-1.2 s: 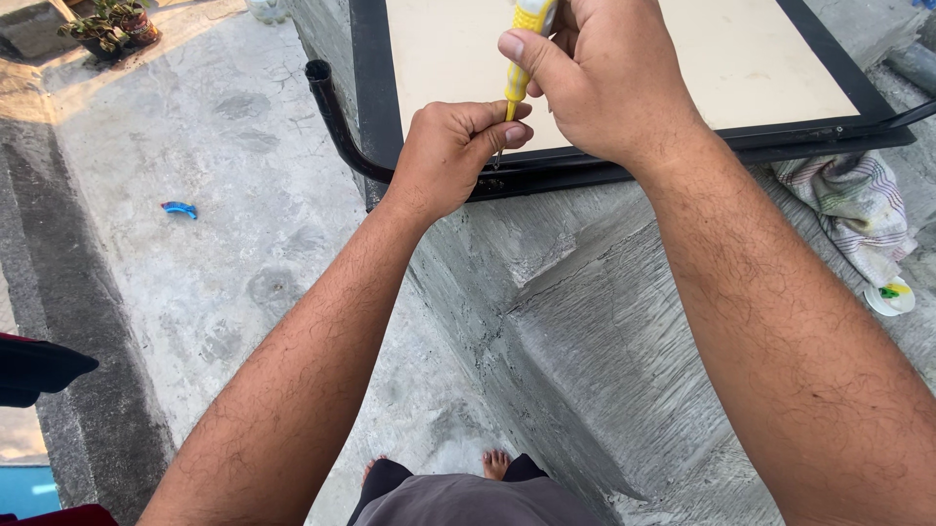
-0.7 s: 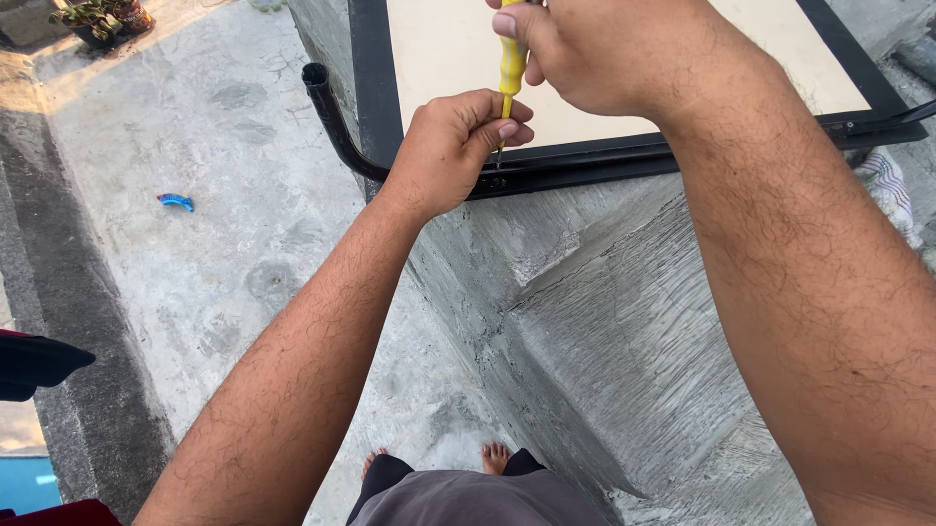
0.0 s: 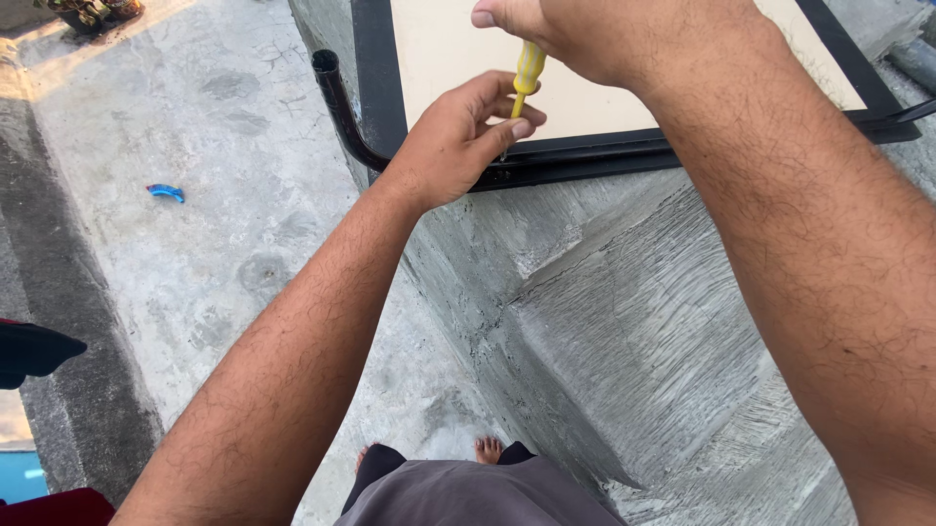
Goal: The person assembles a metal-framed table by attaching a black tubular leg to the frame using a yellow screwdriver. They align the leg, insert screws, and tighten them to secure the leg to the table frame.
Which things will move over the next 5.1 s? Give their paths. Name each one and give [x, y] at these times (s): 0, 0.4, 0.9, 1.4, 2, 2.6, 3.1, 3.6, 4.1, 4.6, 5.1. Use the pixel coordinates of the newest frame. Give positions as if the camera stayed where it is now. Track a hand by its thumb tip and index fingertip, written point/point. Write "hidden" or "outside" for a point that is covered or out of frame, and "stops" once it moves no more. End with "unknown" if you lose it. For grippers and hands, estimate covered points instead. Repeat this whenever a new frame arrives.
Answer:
yellow screwdriver: [526, 77] [525, 73] [517, 76] [532, 79] [532, 68] [520, 72] [494, 51] [505, 69] [507, 69] [486, 59] [448, 93]
left hand: [527, 117]/[533, 87] [523, 124]/[530, 123] [523, 121]/[510, 123] [528, 125]/[520, 105] [520, 124]/[521, 121] [526, 126]/[512, 126] [503, 108]/[513, 111] [521, 113]/[500, 116] [509, 110]/[516, 108] [487, 107]/[496, 100] [463, 138]/[450, 140]
right hand: [493, 17]/[539, 10] [536, 20]/[576, 27] [496, 15]/[546, 14] unknown

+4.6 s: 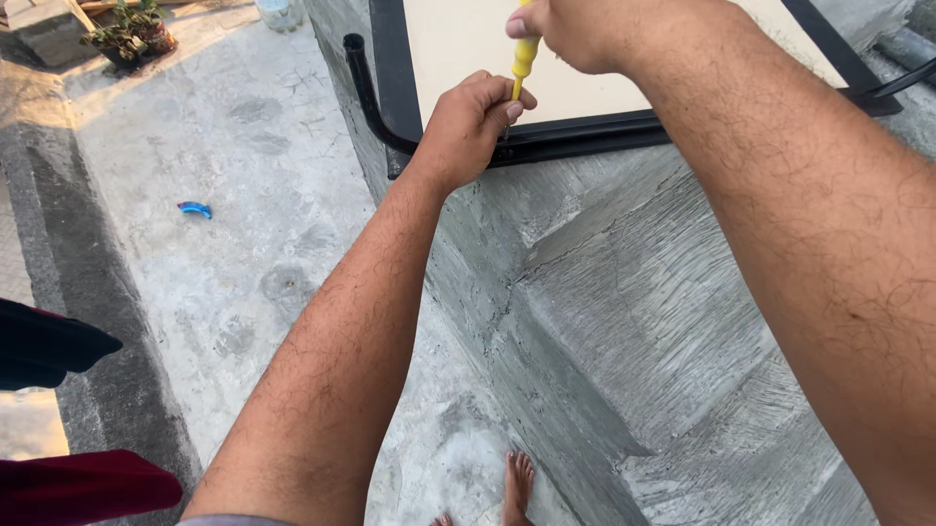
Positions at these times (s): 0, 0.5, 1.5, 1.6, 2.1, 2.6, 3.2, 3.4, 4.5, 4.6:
yellow screwdriver: [522, 61] [487, 88] [478, 44] [482, 48] [499, 44] [529, 52] [503, 53] [516, 65] [524, 64] [512, 59]
left hand: [519, 104]/[527, 99] [495, 131]/[484, 133] [351, 81]/[385, 99] [354, 82]/[386, 105] [360, 78]/[386, 108] [361, 66]/[386, 102] stops
right hand: [523, 15]/[561, 27] [458, 50]/[504, 33] outside outside outside outside outside/[505, 15] outside/[511, 10] outside/[518, 7] outside

